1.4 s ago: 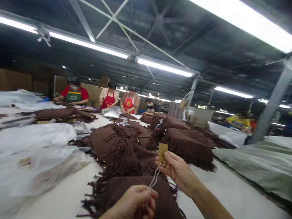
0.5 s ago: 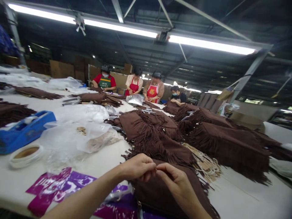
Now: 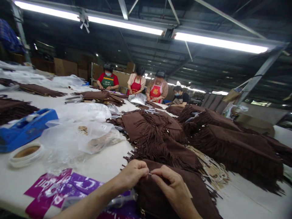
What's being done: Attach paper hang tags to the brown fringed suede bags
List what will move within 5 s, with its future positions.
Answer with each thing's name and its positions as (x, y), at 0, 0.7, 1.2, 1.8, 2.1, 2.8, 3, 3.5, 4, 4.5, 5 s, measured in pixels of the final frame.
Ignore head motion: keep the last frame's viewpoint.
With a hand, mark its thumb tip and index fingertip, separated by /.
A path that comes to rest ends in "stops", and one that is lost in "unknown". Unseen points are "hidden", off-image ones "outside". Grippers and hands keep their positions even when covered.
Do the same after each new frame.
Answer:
kraft paper hang tag with string: (188, 191) (182, 189) (182, 189) (176, 190) (176, 190) (174, 191) (172, 192) (170, 192) (170, 192) (163, 188) (163, 189)
brown fringed suede bag: (176, 190) (176, 194) (179, 193) (178, 194) (179, 194) (178, 194) (176, 192) (173, 188) (174, 188) (173, 183) (174, 183)
left hand: (148, 174)/(145, 179) (125, 205)/(130, 203) (129, 202)/(135, 204) (125, 202)/(129, 204) (126, 203)/(129, 205) (127, 201)/(132, 202) (129, 209)/(131, 200) (127, 207)/(137, 207) (127, 205)/(132, 210) (125, 179)/(128, 182) (131, 191)/(131, 192)
right hand: (153, 175)/(151, 178) (147, 191)/(147, 199) (147, 192)/(146, 200) (141, 199)/(140, 206) (141, 196)/(138, 202) (137, 202)/(135, 199) (134, 202)/(136, 208) (138, 206)/(140, 216) (139, 206)/(140, 216) (132, 184)/(132, 191) (133, 178)/(133, 185)

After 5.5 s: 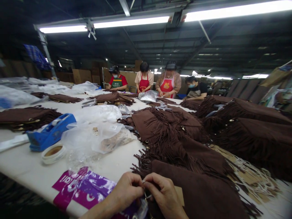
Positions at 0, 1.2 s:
kraft paper hang tag with string: (179, 196) (156, 192)
left hand: (143, 191)/(143, 195) (139, 180)/(138, 178)
right hand: (144, 183)/(143, 189) (166, 187)/(164, 190)

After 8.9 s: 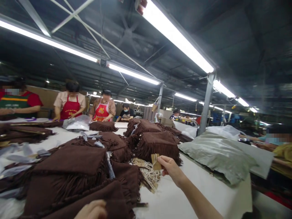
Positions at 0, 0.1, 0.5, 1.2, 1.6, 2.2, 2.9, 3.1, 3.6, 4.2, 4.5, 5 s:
kraft paper hang tag with string: (156, 162) (155, 165) (168, 179) (160, 201) (156, 195) (152, 188) (149, 201) (140, 190) (138, 183) (138, 189) (138, 190) (140, 195)
brown fringed suede bag: (89, 204) (89, 204) (89, 204) (89, 204) outside outside outside outside outside outside outside outside
right hand: (156, 157)/(156, 164) (155, 161)/(155, 169) (166, 173)/(165, 182) (150, 207)/(149, 207) outside outside (131, 207)/(130, 218) (132, 201)/(130, 211) (136, 211)/outside (134, 210)/outside (134, 210)/outside (132, 212)/outside

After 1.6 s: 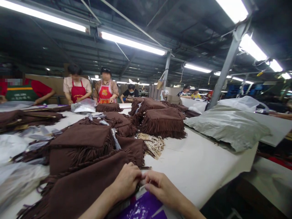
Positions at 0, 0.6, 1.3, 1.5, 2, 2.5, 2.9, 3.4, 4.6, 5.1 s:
kraft paper hang tag with string: (157, 161) (154, 157) (150, 167) (142, 158) (140, 153) (141, 158) (140, 158) (142, 162) (141, 166) hidden
left hand: (138, 179)/(140, 185) (139, 185)/(140, 181) (131, 164)/(129, 165) (131, 166)/(128, 166) (131, 166)/(128, 165) (133, 167)/(130, 167) (133, 167)/(130, 167) (134, 169)/(133, 168) (132, 160)/(131, 156) (137, 166)/(134, 170)
right hand: (147, 189)/(149, 190) (148, 180)/(146, 184) (134, 171)/(133, 178) (134, 167)/(134, 173) (138, 173)/(137, 180) (137, 173)/(136, 179) (137, 173)/(136, 180) (135, 174)/(135, 182) (135, 169)/(136, 174) (135, 166)/(138, 175)

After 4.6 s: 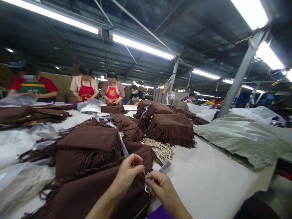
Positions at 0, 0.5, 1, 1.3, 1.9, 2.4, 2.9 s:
kraft paper hang tag with string: (154, 178) hidden hidden hidden hidden hidden (160, 214)
left hand: (144, 171)/(142, 165) (149, 177)/(146, 182) (148, 178)/(151, 182) (148, 180)/(147, 181) (147, 177)/(147, 181) (146, 189)/(144, 189) (141, 176)/(139, 178)
right hand: (146, 180)/(147, 186) (147, 177)/(150, 187) (147, 177)/(150, 187) (146, 180)/(148, 189) (146, 179)/(149, 189) (149, 181)/(153, 190) (155, 195)/(151, 193)

